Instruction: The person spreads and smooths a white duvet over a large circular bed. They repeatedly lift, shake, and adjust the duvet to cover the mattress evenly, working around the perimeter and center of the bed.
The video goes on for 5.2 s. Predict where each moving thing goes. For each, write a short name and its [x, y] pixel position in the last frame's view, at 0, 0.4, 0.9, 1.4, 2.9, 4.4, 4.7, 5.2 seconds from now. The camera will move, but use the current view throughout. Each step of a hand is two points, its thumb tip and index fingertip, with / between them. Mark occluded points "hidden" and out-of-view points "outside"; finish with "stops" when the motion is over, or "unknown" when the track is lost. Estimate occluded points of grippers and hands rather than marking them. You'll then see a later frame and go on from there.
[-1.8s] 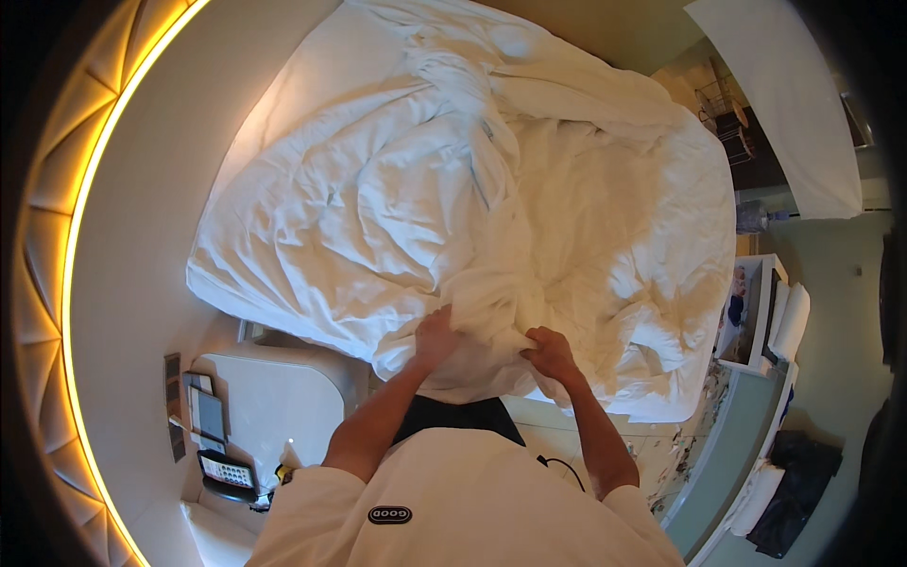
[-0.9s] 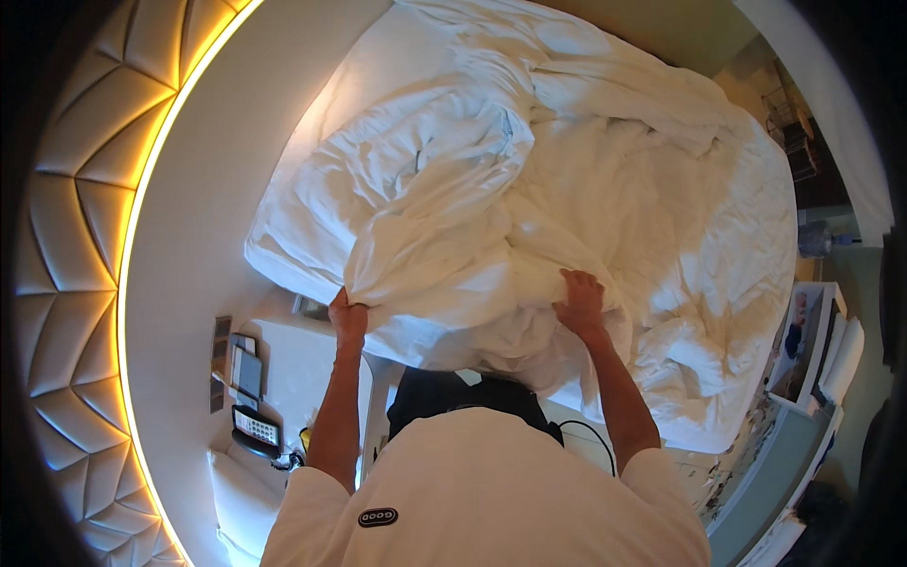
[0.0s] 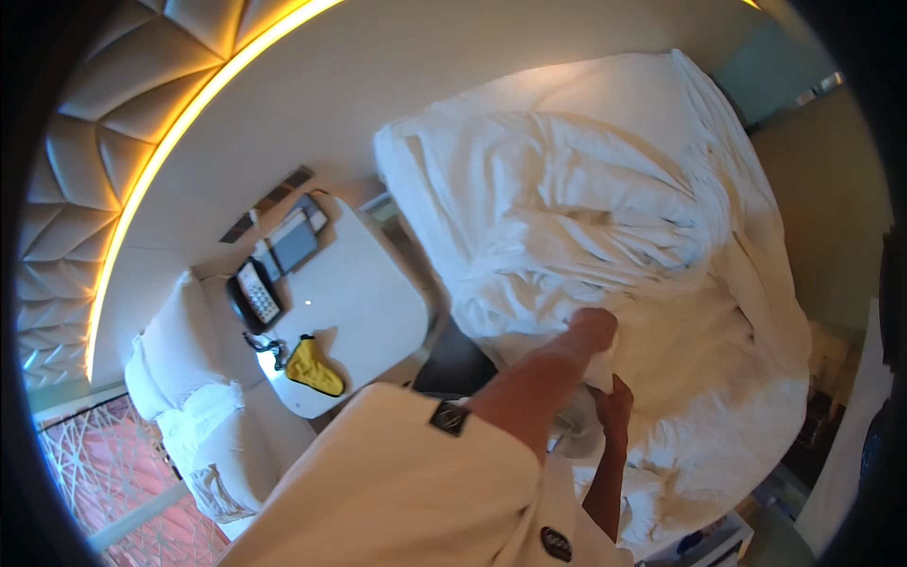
white duvet: [631, 291] [632, 311] [624, 297] [630, 298] [609, 275] [623, 293] [615, 280] [642, 280]
left hand: [600, 337]/[596, 331] [548, 270]/[546, 271] [527, 270]/[511, 243] [564, 349]/[549, 305] [487, 239]/[488, 231] [501, 264]/[496, 252] [503, 258]/[508, 251] [544, 286]/[555, 286]
right hand: [588, 386]/[597, 376] [648, 396]/[651, 388] [597, 363]/[616, 337] [570, 353]/[574, 346] [580, 323]/[585, 316] [538, 307]/[544, 302] [542, 280]/[547, 260] [560, 291]/[574, 288]

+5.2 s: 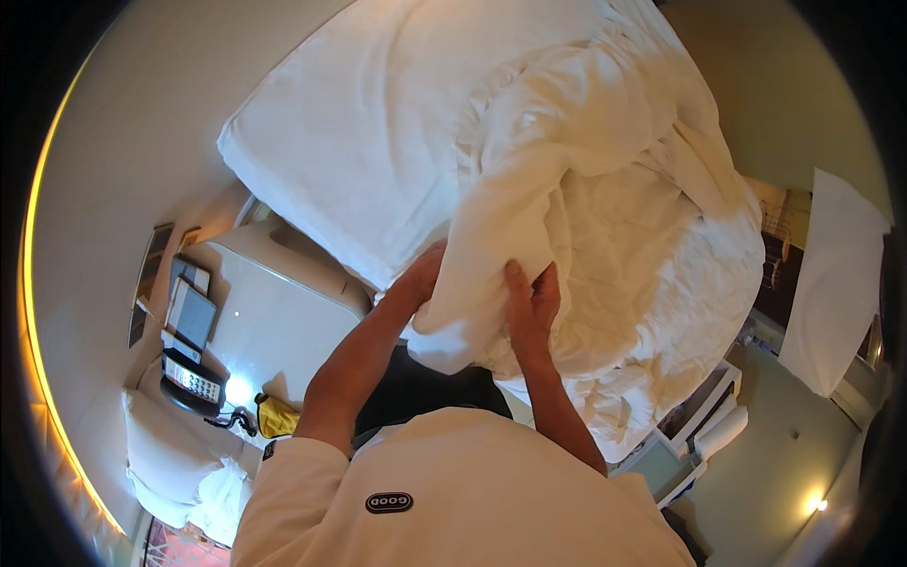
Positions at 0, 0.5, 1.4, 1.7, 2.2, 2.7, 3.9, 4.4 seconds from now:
white duvet: [595, 220] [602, 227] [587, 228] [583, 224] [596, 227] [599, 230] [580, 237] [607, 249]
left hand: [480, 251]/[490, 242] [474, 249]/[479, 232] [398, 243]/[393, 234] [413, 244]/[409, 234] [486, 256]/[481, 251] [465, 255]/[481, 262] [330, 181]/[329, 184] [351, 183]/[342, 183]
right hand: [506, 265]/[517, 249] [553, 250]/[534, 240] [530, 257]/[511, 248] [545, 259]/[525, 246] [428, 266]/[446, 248] [523, 271]/[522, 269] [652, 340]/[645, 316] [714, 421]/[715, 393]

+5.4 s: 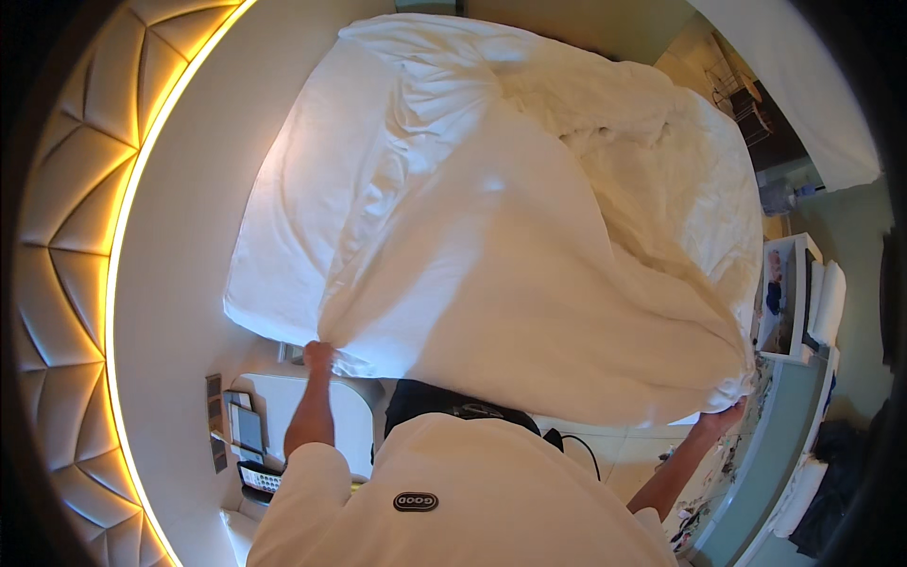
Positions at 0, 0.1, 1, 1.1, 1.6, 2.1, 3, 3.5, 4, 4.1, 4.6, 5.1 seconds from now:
white duvet: [531, 227] [542, 233] [592, 243] [591, 243] [590, 243] [583, 252] [569, 249] [567, 249] [571, 250] [572, 251] [578, 256] [578, 261]
left hand: [332, 354]/[325, 355] [349, 334]/[341, 336] [576, 362]/[578, 324] [579, 360]/[582, 325] [568, 328]/[560, 334] [536, 292]/[537, 306] [521, 323]/[521, 325] [515, 339]/[517, 338] [517, 319]/[523, 319] [519, 327]/[525, 327] [541, 347]/[540, 353] [544, 353]/[543, 341]
right hand: [742, 394]/[739, 369] [728, 386]/[722, 367] [597, 345]/[588, 324] [591, 339]/[590, 319] [636, 348]/[631, 327] [598, 355]/[596, 342] [602, 334]/[596, 342] [586, 345]/[586, 322] [574, 365]/[571, 345] [575, 366]/[576, 351] [572, 357]/[574, 352] [558, 359]/[558, 364]

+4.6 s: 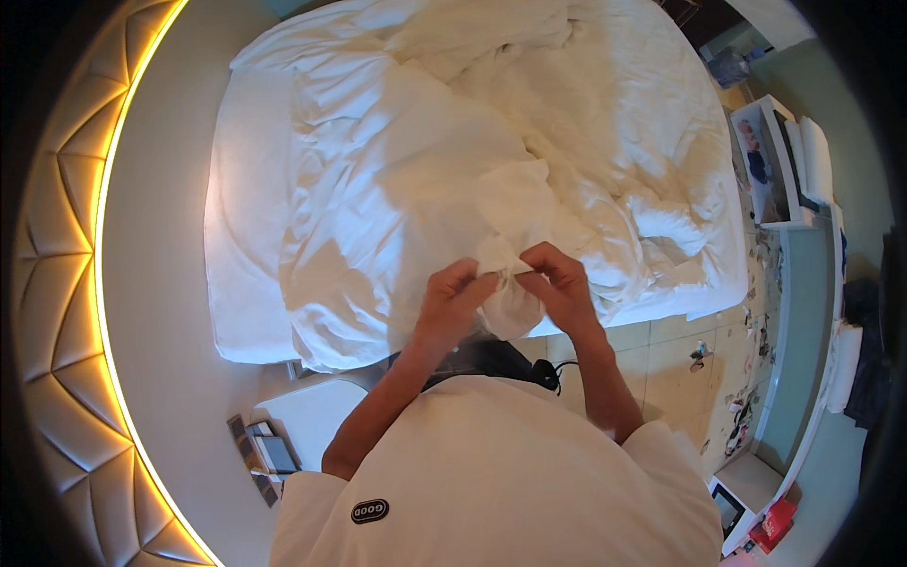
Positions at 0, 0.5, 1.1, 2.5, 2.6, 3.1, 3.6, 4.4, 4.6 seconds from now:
white duvet: [489, 170] [489, 175] [475, 161] [283, 196] [277, 197] [228, 237] [258, 234] [269, 258] [257, 269]
left hand: [485, 279]/[486, 285] [487, 284]/[482, 272] [179, 303]/[184, 291] [189, 418]/[194, 420] [202, 410]/[205, 413] [193, 424]/[192, 424] [215, 409]/[217, 411] [267, 387]/[263, 388] [259, 402]/[257, 404]
right hand: [523, 278]/[524, 273] [506, 285]/[510, 291] [519, 229]/[515, 234] [366, 168]/[370, 172] [365, 155]/[367, 159] [143, 252]/[152, 249] [190, 221]/[197, 222] [223, 245]/[230, 244] [188, 238]/[195, 240]

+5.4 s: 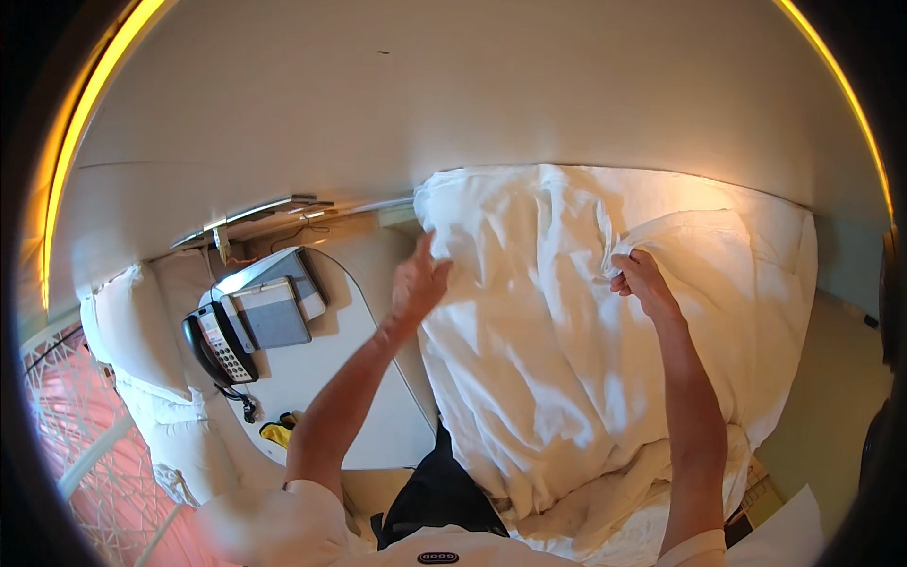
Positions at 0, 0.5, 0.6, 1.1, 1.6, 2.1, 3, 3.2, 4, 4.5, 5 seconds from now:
white duvet: [595, 354] [602, 365] [602, 370] [616, 370] [621, 370] [626, 376] [616, 500] [611, 490] [598, 510] [605, 545] [588, 559]
left hand: [447, 263]/[433, 234] [452, 192]/[446, 183] [455, 182]/[450, 175] [440, 215]/[439, 211] [338, 186]/[331, 186] [524, 388]/[530, 368] [491, 472]/[511, 461] [479, 465]/[497, 452] [515, 513]/[544, 505] [516, 557]/[528, 549] [513, 563]/[522, 555]
right hand: [612, 257]/[614, 270] [590, 312]/[586, 318] [586, 321]/[585, 328] [588, 330]/[578, 334] [691, 225]/[677, 225] [583, 438]/[585, 436] [593, 559]/[595, 556] [558, 548]/[564, 548] [514, 543]/[510, 545] [530, 564]/[535, 555] outside/[498, 565]

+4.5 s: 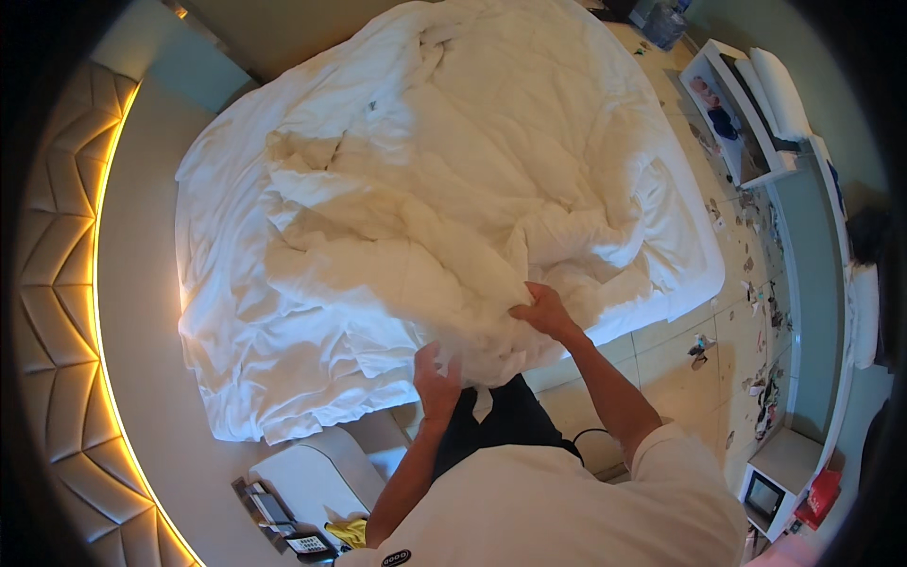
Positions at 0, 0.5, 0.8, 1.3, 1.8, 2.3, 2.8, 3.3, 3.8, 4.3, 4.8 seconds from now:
white duvet: [425, 213] [445, 233] [471, 224] [507, 202] [547, 202] [576, 202] [671, 222] [626, 223] [679, 225] [647, 226] [651, 248]
left hand: [456, 357]/[438, 343] [455, 366]/[455, 348] [436, 358]/[436, 334] [586, 343]/[579, 332] [581, 304]/[571, 295] [587, 309]/[572, 290] [741, 358]/[736, 331] [704, 316]/[698, 307] [747, 289]/[741, 280] [707, 301]/[695, 290] [723, 301]/[714, 299]
right hand: [511, 312]/[510, 299] [493, 379]/[493, 375] [616, 303]/[607, 313] [619, 290]/[614, 287] [676, 360]/[678, 351] [686, 314]/[666, 310] [709, 336]/[708, 324] [701, 323]/[696, 313] [719, 342]/[715, 336] [726, 321]/[720, 315] [751, 303]/[745, 302]

